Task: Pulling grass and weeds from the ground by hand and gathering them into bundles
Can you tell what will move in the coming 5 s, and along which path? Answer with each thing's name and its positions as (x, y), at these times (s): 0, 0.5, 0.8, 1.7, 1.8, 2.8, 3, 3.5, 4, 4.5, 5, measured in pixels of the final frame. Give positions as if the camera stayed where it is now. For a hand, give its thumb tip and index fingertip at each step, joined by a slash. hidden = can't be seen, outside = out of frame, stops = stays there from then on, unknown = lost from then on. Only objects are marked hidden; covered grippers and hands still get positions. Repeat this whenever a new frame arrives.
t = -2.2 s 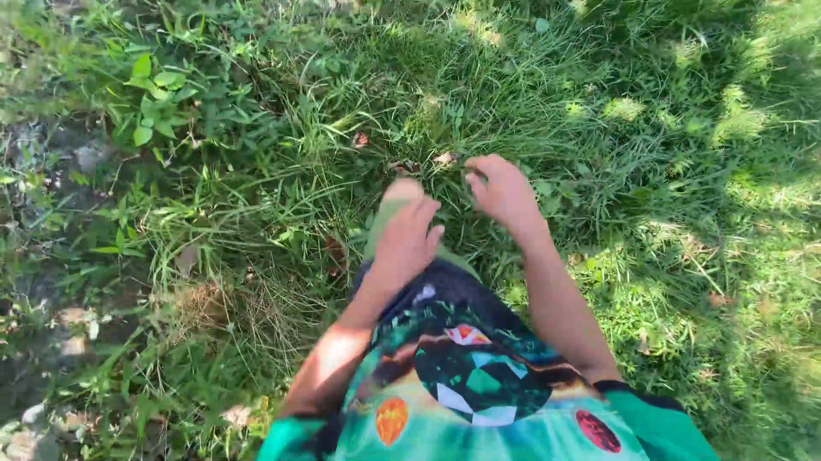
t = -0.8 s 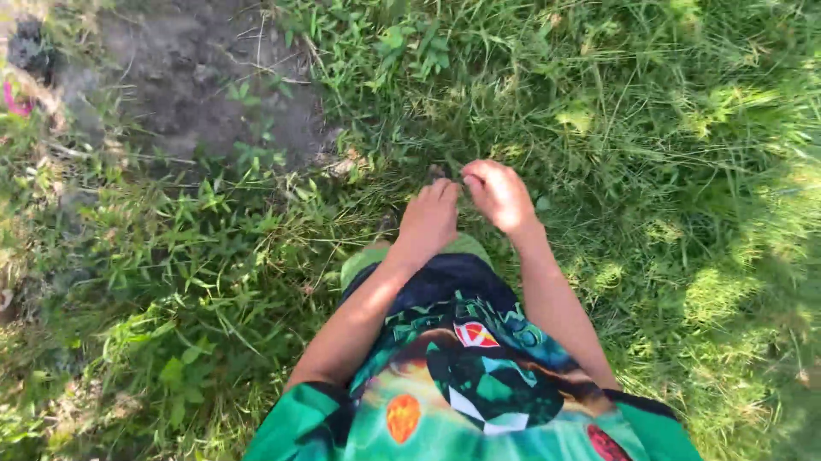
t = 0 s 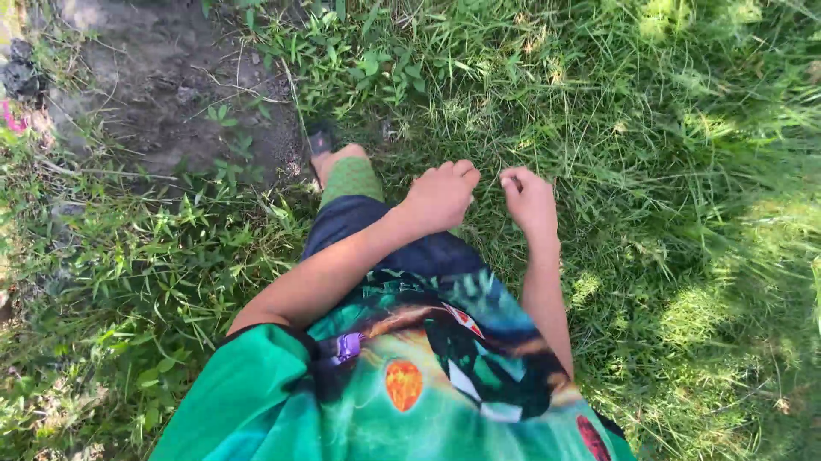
small bunch of green and dry grass stalks: hidden hidden hidden hidden hidden hidden (413, 9) outside outside outside outside
tuft of weedy grass with roots: hidden hidden hidden hidden hidden hidden hidden hidden (431, 32) (427, 39) (417, 51)
left hand: (466, 201)/(469, 181) (378, 147)/(377, 125) (386, 98)/(384, 80) (400, 55)/(403, 51) (400, 54)/(404, 52) (385, 18)/(390, 10) (388, 15)/(394, 1) outside outside outside outside
right hand: (502, 179)/(502, 173) (394, 114)/(393, 113) (393, 87)/(391, 80) (419, 40)/(422, 39) (419, 43)/(421, 40) unknown

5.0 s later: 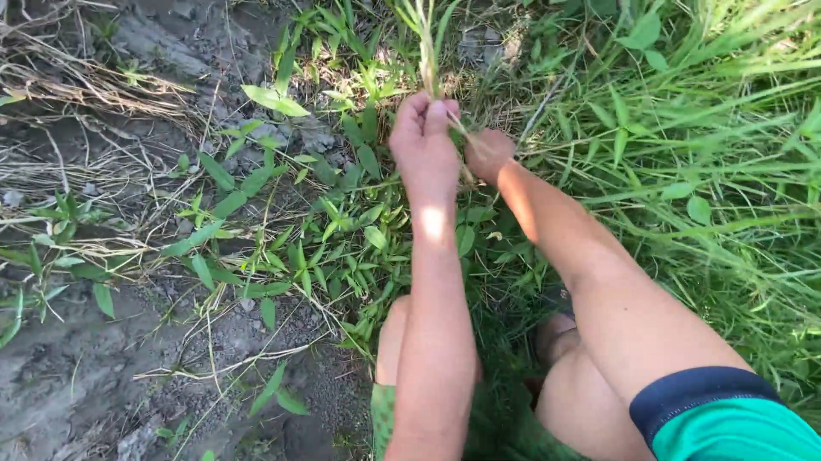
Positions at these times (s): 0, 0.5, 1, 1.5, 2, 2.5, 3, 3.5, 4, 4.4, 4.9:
small bunch of green and dry grass stalks: (430, 70) (447, 112) (529, 402) hidden hidden hidden hidden hidden hidden hidden hidden
tuft of weedy grass with roots: (513, 154) (539, 154) (706, 222) hidden hidden hidden hidden hidden hidden hidden hidden
left hand: (438, 104)/(443, 96) (465, 144)/(462, 133) outside unknown
right hand: (469, 147)/(472, 154) (480, 176)/(478, 186) (741, 261)/(722, 267) unknown

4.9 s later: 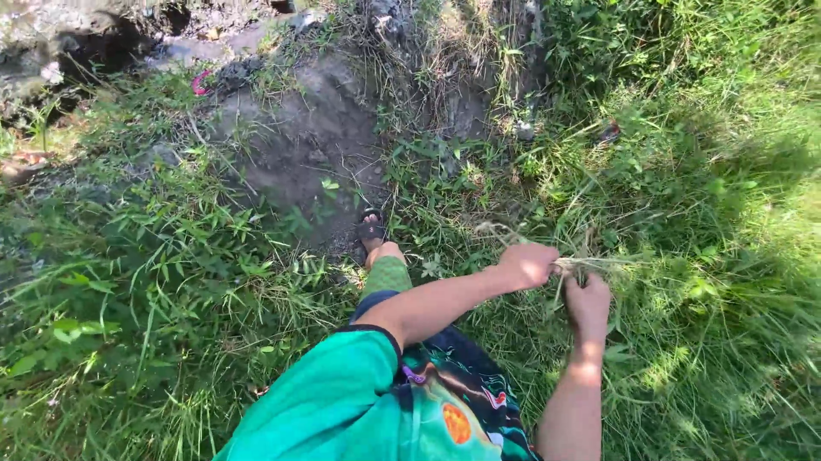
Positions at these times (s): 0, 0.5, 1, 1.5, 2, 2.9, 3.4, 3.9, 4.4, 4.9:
small bunch of green and dry grass stalks: (577, 262) (592, 293) (581, 259) (580, 244) (599, 267) (430, 141) (347, 156) (359, 156) (364, 163) (368, 180)
tuft of weedy grass with roots: (580, 279) (603, 295) (590, 300) (610, 299) (593, 277) hidden hidden hidden hidden hidden
left hand: (550, 272)/(549, 268) (557, 294)/(554, 287) (555, 257)/(546, 256) (572, 260)/(567, 258) (583, 287)/(584, 270) (418, 161)/(418, 152) (352, 167)/(338, 168) (367, 168)/(360, 168) (371, 176)/(366, 175) (378, 192)/(369, 189)
right hand: (566, 271)/(570, 278) (597, 285)/(597, 288) (584, 296)/(585, 296) (595, 299)/(601, 298) (592, 264)/(591, 257) (484, 219)/(484, 211) (394, 176)/(394, 171) (399, 173)/(404, 170) (407, 177)/(411, 178) (399, 150)/(400, 150)

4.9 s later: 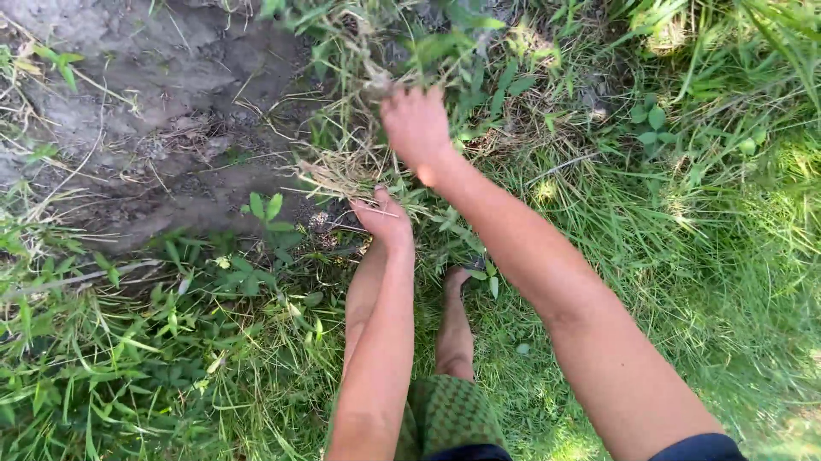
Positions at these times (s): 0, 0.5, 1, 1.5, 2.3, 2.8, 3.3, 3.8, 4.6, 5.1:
small bunch of green and dry grass stalks: (346, 175) (356, 74) (505, 43) (515, 34) (515, 34) (515, 34) (515, 34) (515, 34) (515, 34) hidden
large clump of long grass with pale roots: hidden hidden hidden (540, 165) (529, 174) (504, 156) (486, 160) (493, 156) (594, 213) outside
left hand: (372, 191)/(352, 181) (397, 125)/(373, 120) (534, 104)/(538, 61) (514, 192)/(514, 184) (511, 178)/(503, 180) (510, 134)/(497, 143) (480, 148)/(471, 153) (485, 143)/(474, 151) (590, 203)/(573, 206) outside
right hand: (397, 119)/(395, 107) (514, 192)/(515, 180) (532, 168)/(536, 157) (534, 149)/(556, 146) (528, 154)/(521, 161) (509, 148)/(502, 151) (500, 156)/(493, 159) (503, 150)/(498, 149) (590, 225)/(575, 214) outside

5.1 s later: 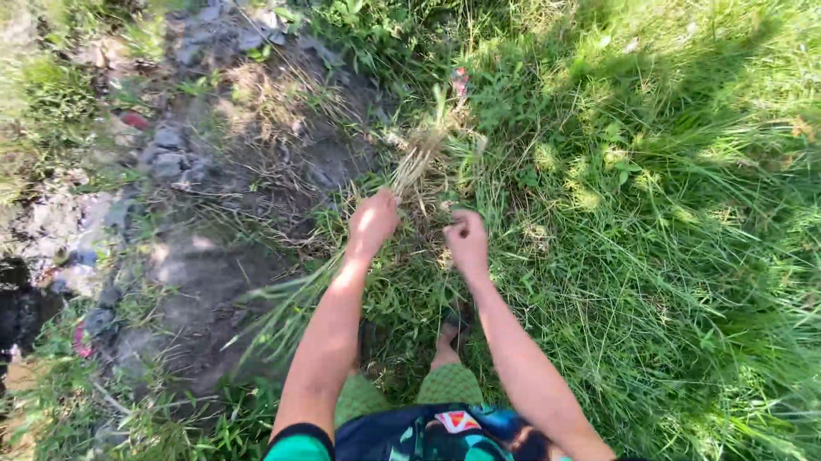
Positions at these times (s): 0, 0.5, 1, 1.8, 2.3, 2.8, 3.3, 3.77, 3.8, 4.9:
large clump of long grass with pale roots: (391, 192) (370, 236) (422, 268) (339, 295) (349, 288) (322, 295) (338, 310) (408, 342) (414, 344) (370, 304)
left hand: (391, 202)/(388, 204) (371, 239)/(368, 243) (387, 277)/(393, 274) (352, 286)/(364, 276) (367, 290)/(373, 292) (343, 285)/(351, 283) (368, 294)/(373, 279) (430, 331)/(434, 319) (431, 331)/(435, 320) (374, 274)/(378, 276)
right hand: (446, 230)/(452, 212) (424, 230)/(483, 191) (403, 280)/(426, 266) (359, 314)/(363, 308) (368, 323)/(366, 311) (341, 312)/(341, 310) (371, 356)/(381, 344) (428, 380)/(432, 370) (431, 382)/(436, 372) (402, 346)/(391, 341)

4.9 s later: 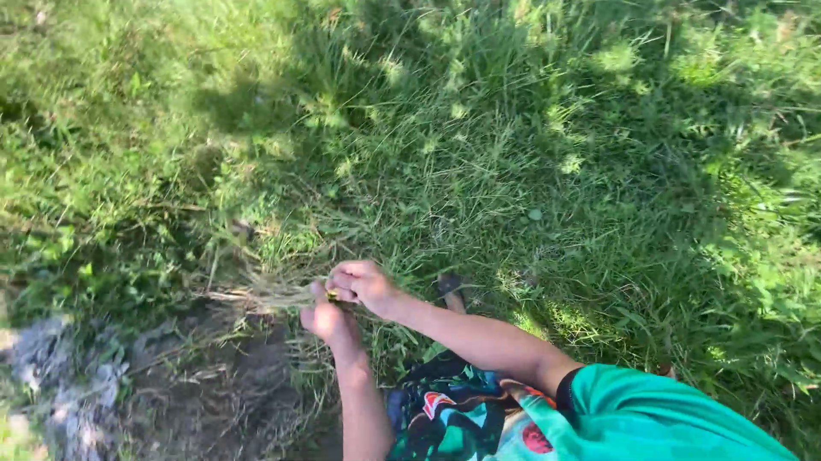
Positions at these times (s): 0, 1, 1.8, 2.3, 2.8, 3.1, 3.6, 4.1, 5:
large clump of long grass with pale roots: (308, 295) (235, 399) (313, 277) (319, 282) (313, 285) (314, 281) (306, 298) (283, 346) (290, 338)
left hand: (306, 296)/(310, 293) (209, 405)/(221, 406) (284, 271)/(299, 265) (295, 287)/(305, 290) (307, 280)/(311, 274) (306, 274)/(304, 269) (306, 289)/(309, 286) (262, 345)/(263, 343) (254, 357)/(265, 346)
right hand: (341, 275)/(335, 283) (286, 359)/(276, 337) (330, 278)/(328, 275) (308, 304)/(311, 309) (332, 271)/(338, 222) (357, 277)/(361, 274) (308, 299)/(310, 308) (318, 325)/(320, 313) (296, 298)/(295, 306)

